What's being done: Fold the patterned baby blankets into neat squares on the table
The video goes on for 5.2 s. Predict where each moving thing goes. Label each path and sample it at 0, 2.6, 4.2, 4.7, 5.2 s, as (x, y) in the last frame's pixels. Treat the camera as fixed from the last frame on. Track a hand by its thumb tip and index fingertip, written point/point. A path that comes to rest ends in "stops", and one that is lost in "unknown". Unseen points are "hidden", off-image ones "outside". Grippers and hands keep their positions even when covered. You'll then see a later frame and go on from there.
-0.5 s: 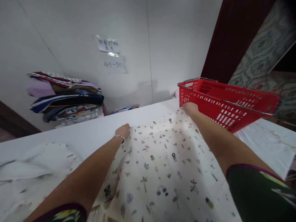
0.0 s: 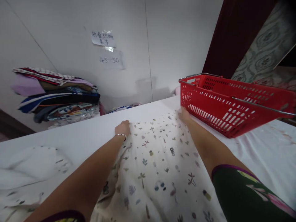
white patterned baby blanket: (150, 170) (106, 221) outside (88, 208) outside
right hand: (179, 113)/(179, 108) (158, 183)/(154, 169) (81, 198)/(84, 195) (80, 157)/(83, 152) (78, 182)/(80, 181)

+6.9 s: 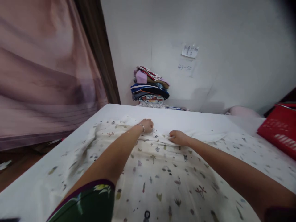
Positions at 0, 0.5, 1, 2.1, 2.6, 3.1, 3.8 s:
white patterned baby blanket: (173, 168) (168, 163) (166, 162) (166, 159) (167, 158) (167, 155) (175, 158)
left hand: (150, 129)/(150, 130) (142, 116)/(144, 115) (142, 115)/(142, 116) (139, 116)/(141, 114) (140, 117)/(142, 114) (146, 113)/(146, 111) (160, 131)/(157, 125)
right hand: (171, 140)/(169, 139) (172, 127)/(170, 127) (193, 129)/(191, 129) (191, 124)/(188, 123) (189, 124)/(186, 121) (169, 128)/(169, 124) (195, 128)/(195, 124)

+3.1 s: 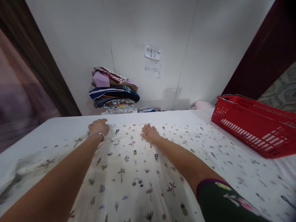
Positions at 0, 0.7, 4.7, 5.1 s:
white patterned baby blanket: (141, 166) (150, 166) (140, 184) (139, 183)
left hand: (110, 124)/(110, 121) (130, 141)/(127, 134) unknown
right hand: (141, 135)/(141, 130) (167, 129)/(167, 125) outside outside

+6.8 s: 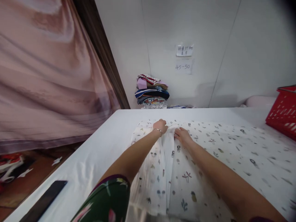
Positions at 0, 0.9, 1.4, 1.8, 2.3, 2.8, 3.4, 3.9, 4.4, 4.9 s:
white patterned baby blanket: (203, 170) (197, 165) (195, 168) (195, 168) (196, 167) (198, 171) (193, 172) (202, 164) (208, 167) (210, 170)
left hand: (166, 127)/(166, 125) (168, 122)/(166, 127) (166, 121)/(166, 123) (169, 125)/(170, 125) (168, 124)/(171, 126) (167, 120)/(167, 122) (164, 111)/(164, 112) (166, 111)/(166, 112) stops
right hand: (175, 129)/(178, 126) (168, 125)/(170, 126) (169, 125)/(172, 127) (169, 125)/(168, 126) (169, 126)/(166, 124) (168, 123)/(164, 121) (164, 130)/(167, 121) (163, 193)/(162, 186) (162, 206)/(159, 189) (157, 202)/(156, 184)

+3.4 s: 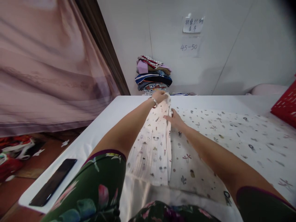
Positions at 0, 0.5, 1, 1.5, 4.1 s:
white patterned baby blanket: (192, 154) (201, 147) (207, 150) (209, 152) (221, 153)
left hand: (167, 97)/(167, 98) (169, 97)/(169, 98) (171, 97)/(170, 98) (171, 97)/(171, 98) (224, 77)/(223, 78)
right hand: (166, 115)/(169, 107) (164, 170)/(162, 165) (162, 180)/(160, 167) (159, 177)/(157, 163) outside

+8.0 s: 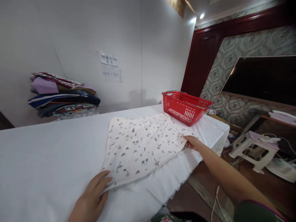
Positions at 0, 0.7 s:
white patterned baby blanket: (144, 145) (149, 141)
left hand: (104, 190)/(110, 179) (118, 185)/(117, 185)
right hand: (182, 138)/(183, 139) (196, 140)/(196, 137)

